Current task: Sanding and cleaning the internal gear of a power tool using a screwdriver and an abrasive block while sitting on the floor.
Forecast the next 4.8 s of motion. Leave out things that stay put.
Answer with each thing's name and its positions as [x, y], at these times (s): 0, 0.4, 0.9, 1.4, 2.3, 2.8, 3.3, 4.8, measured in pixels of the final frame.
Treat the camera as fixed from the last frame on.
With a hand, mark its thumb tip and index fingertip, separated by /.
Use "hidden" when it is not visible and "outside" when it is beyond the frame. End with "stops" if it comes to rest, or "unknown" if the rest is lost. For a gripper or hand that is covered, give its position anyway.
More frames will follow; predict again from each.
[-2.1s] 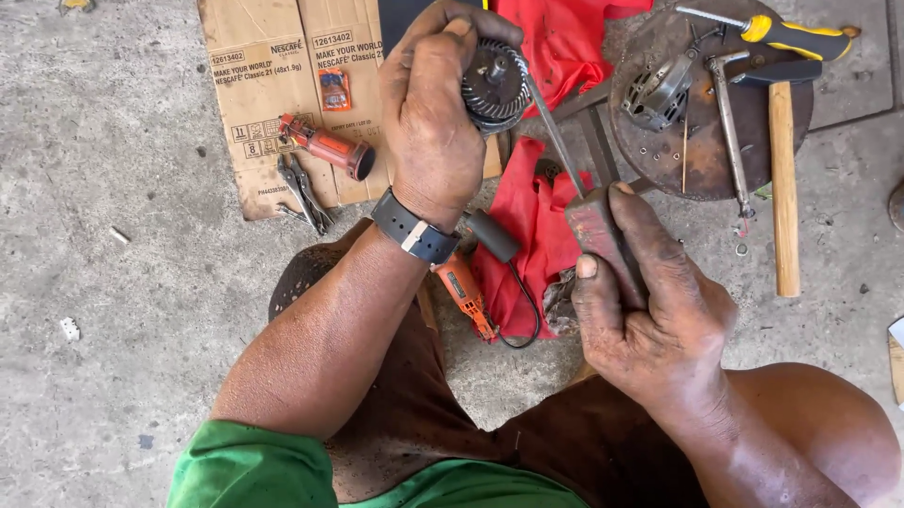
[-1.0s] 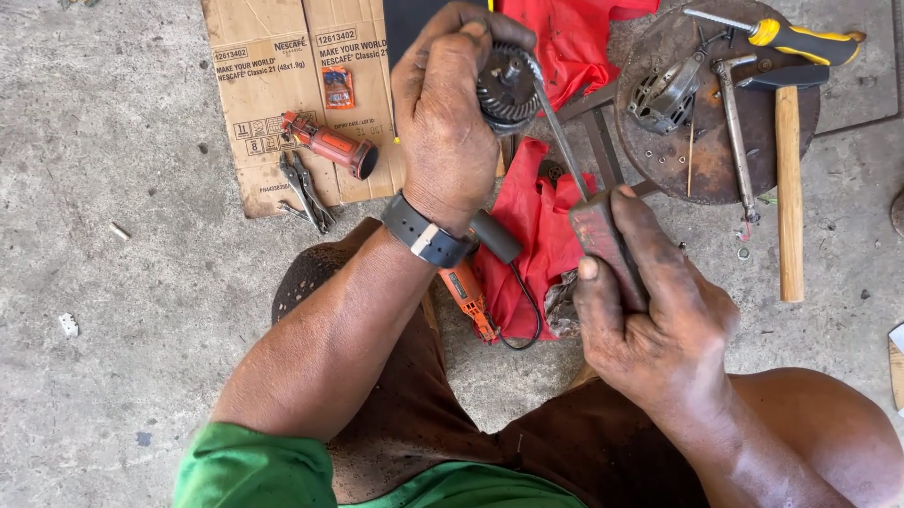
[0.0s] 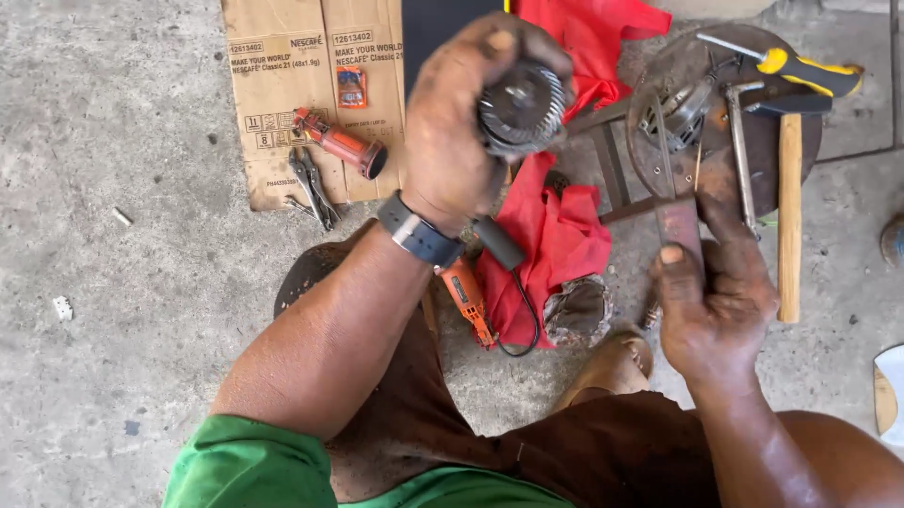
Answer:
spiral bevel gear on metal bearing plate: [520, 104] [544, 147] [549, 183] [582, 217] [580, 302] [558, 280] [556, 265] [543, 167]
thin metal file with brown block handle: [675, 214] [644, 200] [680, 171] [723, 165] [686, 204] [664, 182] [668, 184] [600, 273]
left hand: [492, 48]/[552, 59] [513, 81]/[583, 77] [484, 89]/[607, 100] [513, 103]/[639, 154] [541, 178]/[615, 277] [511, 148]/[594, 242] [502, 136]/[583, 220] [516, 124]/[546, 133]
right hand: [672, 256]/[704, 205] [645, 235]/[646, 201] [641, 234]/[644, 196] [649, 263]/[668, 198] [582, 345]/[630, 249] [538, 330]/[595, 223] [528, 303]/[584, 230] [600, 336]/[625, 265]

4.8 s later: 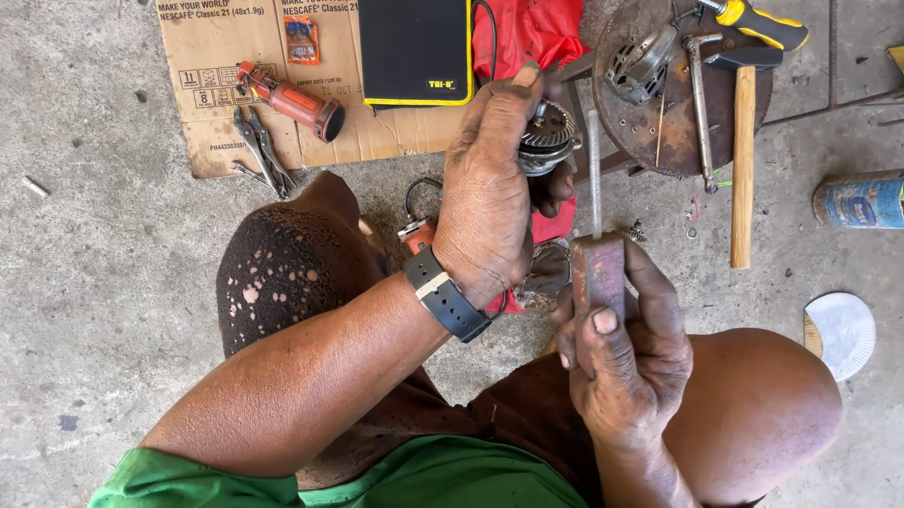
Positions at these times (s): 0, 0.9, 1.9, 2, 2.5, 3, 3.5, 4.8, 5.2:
spiral bevel gear on metal bearing plate: [541, 135] [539, 122] [540, 118] [543, 118] [547, 118] [542, 116] [542, 112] [549, 126] [549, 142]
thin metal file with brown block handle: [597, 251] [587, 266] [577, 257] [581, 250] [590, 253] [583, 258] [579, 266] [570, 305] [574, 256]
left hand: [514, 84]/[544, 96] [555, 101]/[551, 78] [556, 101]/[549, 68] [559, 102]/[552, 69] [557, 100]/[555, 69] [557, 98]/[549, 69] [558, 95]/[547, 61] [526, 106]/[553, 65] [549, 124]/[558, 93]
right hand: [599, 319]/[622, 242] [607, 335]/[607, 259] [597, 318]/[588, 263] [603, 313]/[594, 247] [611, 316]/[627, 240] [608, 317]/[618, 244] [601, 334]/[612, 259] [566, 365]/[599, 288] [573, 301]/[610, 241]

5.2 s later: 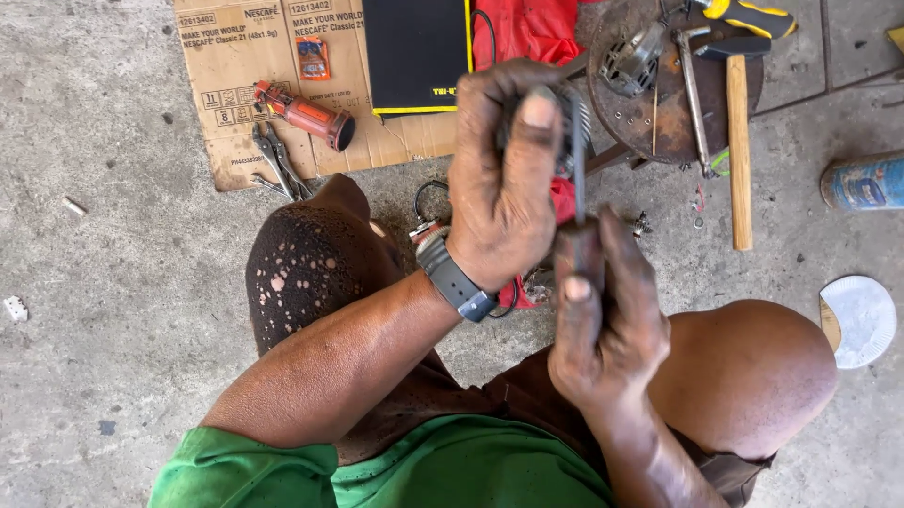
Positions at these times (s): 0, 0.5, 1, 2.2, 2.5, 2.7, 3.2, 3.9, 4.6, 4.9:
spiral bevel gear on metal bearing plate: [548, 127] [514, 77] [594, 120] [610, 146] [602, 145] [603, 145] [609, 141] [605, 157] [594, 132] [592, 131]
thin metal file with brown block handle: [578, 236] [594, 291] [771, 52] [672, 83] [659, 89] [659, 89] [676, 93] [688, 112] [670, 215] [626, 227]
left hand: [547, 110]/[554, 82] [487, 39]/[505, 19] [513, 27]/[632, 72] [560, 18]/[648, 92] [548, 13]/[636, 104] [551, 16]/[625, 99] [573, 41]/[633, 100] [583, 93]/[653, 135] [596, 79]/[627, 94] [585, 84]/[617, 91]
right hand: [580, 278]/[611, 220] [594, 327]/[618, 282] [760, 120]/[729, 58] [660, 139]/[640, 91] [650, 139]/[634, 95] [650, 144]/[636, 110] [640, 175]/[638, 125] [609, 215]/[648, 116] [647, 276]/[708, 202] [606, 281]/[656, 216]

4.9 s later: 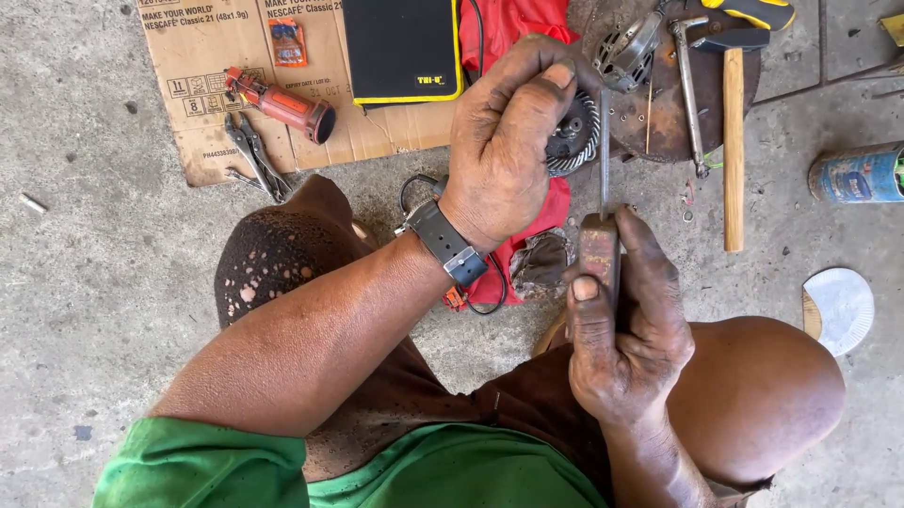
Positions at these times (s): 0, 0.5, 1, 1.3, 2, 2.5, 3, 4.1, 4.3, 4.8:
spiral bevel gear on metal bearing plate: [564, 133] [560, 131] [561, 129] [562, 128] [549, 89] [532, 82] [540, 85] [537, 82] [531, 71] [525, 89]
thin metal file with brown block handle: [600, 230] [593, 239] [592, 246] [588, 244] [579, 210] [594, 232] [573, 232] [569, 143] [572, 150] [584, 249]
left hand: [556, 84]/[587, 93] [553, 85]/[587, 86] [552, 79]/[586, 80] [553, 78]/[588, 80] [531, 54]/[567, 57] [504, 28]/[552, 31] [514, 33]/[555, 26] [515, 20]/[533, 59] [498, 21]/[526, 47] [501, 32]/[540, 21]
right hand: [581, 284]/[630, 219] [586, 293]/[616, 223] [593, 299]/[617, 227] [588, 297]/[610, 229] [579, 255]/[596, 197] [588, 281]/[621, 215] [578, 281]/[597, 222] [571, 182]/[574, 142] [567, 191]/[584, 156] [584, 298]/[603, 243]

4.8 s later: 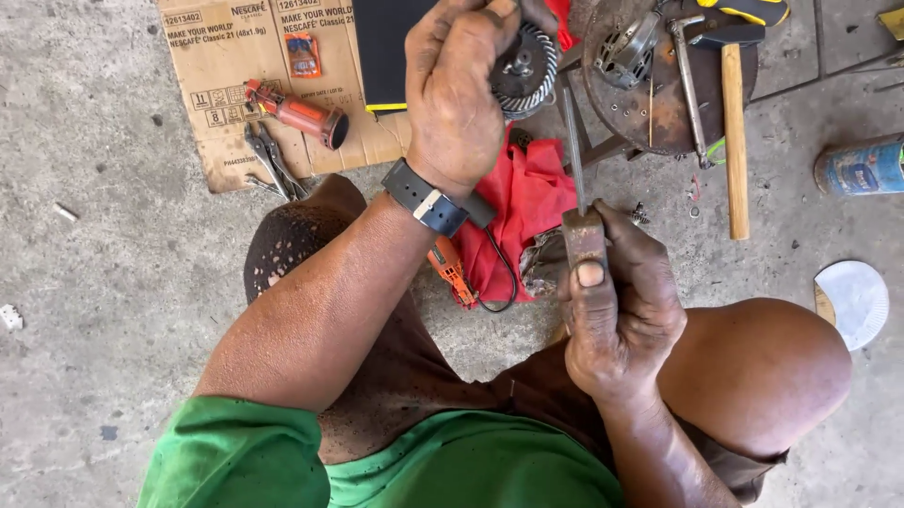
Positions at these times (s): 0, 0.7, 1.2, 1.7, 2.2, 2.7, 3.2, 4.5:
spiral bevel gear on metal bearing plate: [518, 71] [544, 86] [542, 85] [526, 81] [534, 84] [541, 111] [534, 104] [528, 83]
thin metal file with brown block handle: [583, 224] [577, 167] [571, 136] [584, 231] [585, 219] [583, 169] [583, 167] [582, 222]
left hand: [493, 18]/[529, 4] [515, 37]/[549, 23] [520, 41]/[548, 54] [502, 26]/[544, 36] [515, 23]/[560, 39] [529, 55]/[559, 58] [514, 52]/[551, 62] [513, 15]/[544, 17]
right hand: [585, 271]/[602, 217] [576, 210]/[602, 157] [566, 165]/[582, 124] [584, 273]/[599, 221] [586, 262]/[603, 211] [581, 204]/[591, 165] [579, 205]/[592, 164] [584, 267]/[605, 214]

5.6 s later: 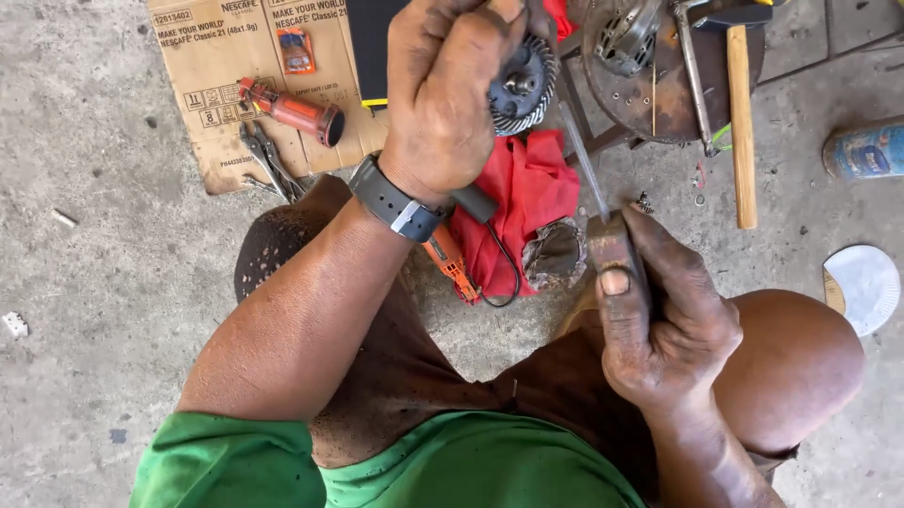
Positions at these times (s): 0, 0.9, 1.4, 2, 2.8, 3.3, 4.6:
spiral bevel gear on metal bearing plate: [517, 86] [553, 106] [717, 308] [600, 153] [574, 106] [564, 103] [535, 78]
thin metal file with brown block handle: [609, 230] [702, 205] [712, 92] [729, 108] [678, 192] [593, 212] [567, 154]
left hand: [502, 13]/[520, 40] [568, 33]/[589, 53] [673, 149]/[694, 191] [602, 110]/[641, 115] [583, 50]/[606, 63] [564, 35]/[598, 61] [520, 14]/[548, 37]
right hand: [607, 274]/[636, 219] [722, 249]/[731, 179] [728, 120]/[717, 98] [738, 142]/[724, 113] [652, 256]/[714, 173] [596, 261]/[612, 195] [561, 200]/[583, 145]

